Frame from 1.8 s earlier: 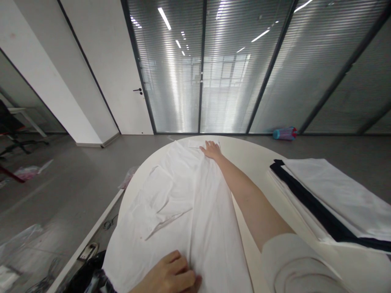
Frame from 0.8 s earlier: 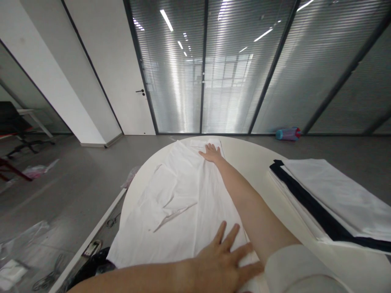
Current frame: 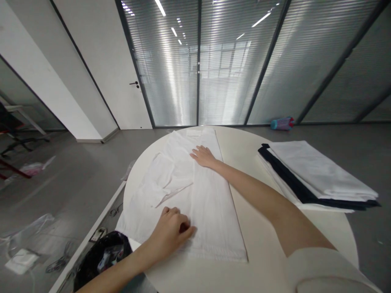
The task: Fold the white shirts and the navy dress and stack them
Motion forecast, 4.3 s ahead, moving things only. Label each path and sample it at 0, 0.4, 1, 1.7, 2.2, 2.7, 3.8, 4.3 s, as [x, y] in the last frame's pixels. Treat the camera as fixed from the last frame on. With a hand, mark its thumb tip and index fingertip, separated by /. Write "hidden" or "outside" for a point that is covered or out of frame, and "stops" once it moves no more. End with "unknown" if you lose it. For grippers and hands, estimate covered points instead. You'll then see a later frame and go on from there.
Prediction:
white shirt: [183, 189] [184, 185] [192, 176] [193, 178] [193, 180] stops
left hand: [195, 227]/[186, 235] [194, 236]/[189, 230] [206, 224]/[211, 211] [202, 220]/[205, 218] [207, 231]/[204, 227] [204, 216]/[205, 203] [202, 216]/[201, 216] [208, 221]/[203, 199]
right hand: [190, 154]/[192, 151] [194, 155]/[193, 150] [235, 213]/[233, 207] [246, 226]/[242, 229] [247, 236]/[245, 238] [245, 238]/[241, 237] [245, 229]/[244, 230] [236, 234]/[240, 232]

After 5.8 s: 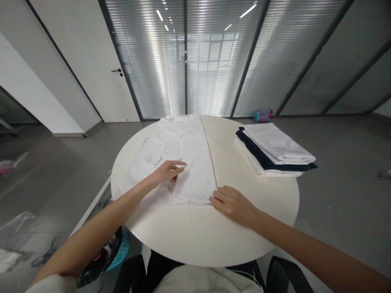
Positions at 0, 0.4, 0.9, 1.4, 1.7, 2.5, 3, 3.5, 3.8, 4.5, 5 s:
white shirt: [173, 160] [173, 160] [172, 162] stops
left hand: [186, 171]/[186, 166] [184, 181]/[182, 166] [176, 198]/[181, 180] [170, 201]/[180, 183] [176, 187]/[177, 170] [176, 168]/[182, 159] [174, 199]/[179, 174] [199, 207]/[202, 198] [205, 220]/[205, 222] [218, 218]/[220, 195] [216, 190]/[217, 172]
right hand: [213, 200]/[214, 204] [214, 201]/[214, 204] [210, 212]/[209, 209] [200, 188]/[197, 170] [200, 192]/[196, 171] [200, 193]/[196, 173] [200, 195]/[195, 173] [192, 153]/[190, 148] [184, 147]/[185, 141] [184, 150]/[185, 141] [184, 150]/[185, 141]

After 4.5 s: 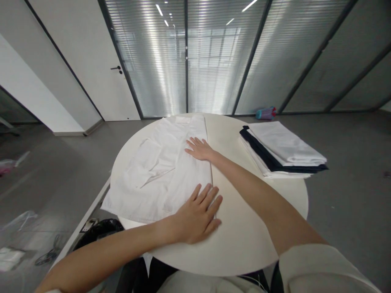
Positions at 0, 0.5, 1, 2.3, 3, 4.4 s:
white shirt: [170, 165] [171, 165] [171, 165] [180, 161] [181, 161] [177, 162]
left hand: [222, 224]/[224, 198] [220, 193]/[220, 173] [208, 212]/[215, 193] [205, 183]/[201, 167] [179, 182]/[181, 168] [116, 202]/[107, 206]
right hand: [185, 150]/[187, 141] [185, 150]/[187, 141] [185, 150]/[187, 141] [191, 144]/[191, 136] [191, 145]/[191, 137] [125, 196]/[114, 199]

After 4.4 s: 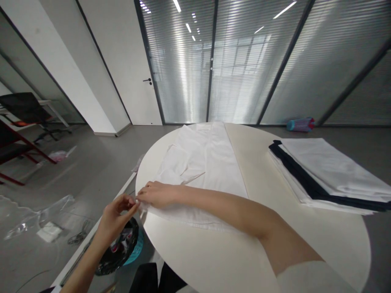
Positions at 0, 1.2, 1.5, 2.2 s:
white shirt: [199, 173] [219, 169] [223, 174] [225, 174]
right hand: [148, 199]/[138, 201] [205, 211]/[213, 221] [221, 211]/[224, 222] [217, 223]/[222, 224]

